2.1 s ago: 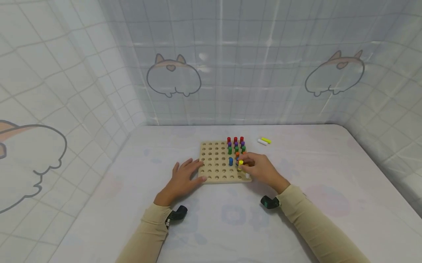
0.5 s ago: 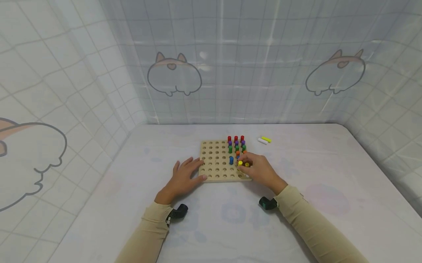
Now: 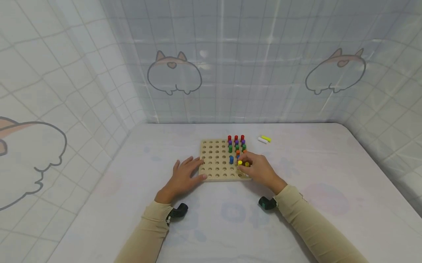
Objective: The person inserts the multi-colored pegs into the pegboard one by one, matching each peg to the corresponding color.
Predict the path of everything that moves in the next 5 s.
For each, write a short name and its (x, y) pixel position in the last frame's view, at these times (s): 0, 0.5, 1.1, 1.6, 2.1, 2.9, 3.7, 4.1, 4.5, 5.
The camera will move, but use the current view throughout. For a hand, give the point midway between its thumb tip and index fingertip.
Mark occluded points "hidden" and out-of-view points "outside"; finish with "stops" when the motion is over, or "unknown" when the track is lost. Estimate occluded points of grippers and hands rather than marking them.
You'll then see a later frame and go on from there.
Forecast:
right hand: (234, 166) (231, 168) (236, 161) (252, 149) (264, 139) (270, 134) (263, 137) (265, 140) (270, 139) (269, 139)

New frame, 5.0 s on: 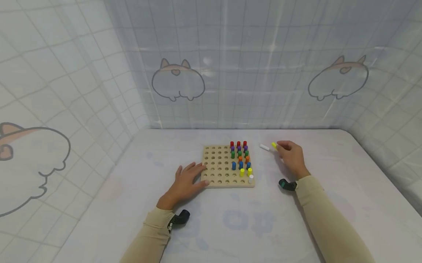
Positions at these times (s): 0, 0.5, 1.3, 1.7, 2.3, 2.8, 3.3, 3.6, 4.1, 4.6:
yellow peg: (275, 146) (273, 149) (268, 153) (266, 156) (261, 157) (255, 156) (250, 157) (247, 158) (242, 160) (240, 162)
right hand: (273, 145) (270, 147) (264, 151) (261, 153) (255, 154) (250, 154) (244, 154) (242, 154) (236, 157) (233, 160)

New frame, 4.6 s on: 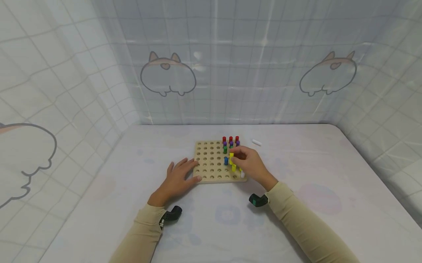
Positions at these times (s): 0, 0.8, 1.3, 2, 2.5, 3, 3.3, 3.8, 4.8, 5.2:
yellow peg: (231, 159) (228, 163) (227, 165) stops
right hand: (225, 157) (222, 162) (221, 164) (220, 166) (222, 164) (240, 148) (248, 144) (258, 139) (252, 143) (253, 143)

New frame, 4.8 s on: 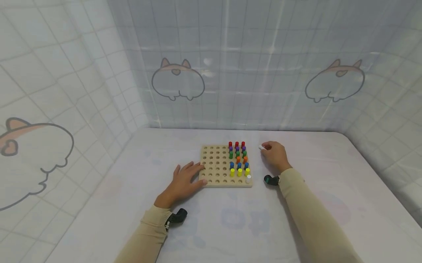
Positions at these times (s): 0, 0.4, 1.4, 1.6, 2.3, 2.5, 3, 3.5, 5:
white peg: (262, 148) (263, 148) (260, 154) (259, 157) (254, 163) (249, 166) (245, 172) (243, 174) (242, 178)
right hand: (258, 149) (259, 149) (256, 153) (256, 155) (249, 161) (246, 164) (241, 170) (238, 172) (236, 179)

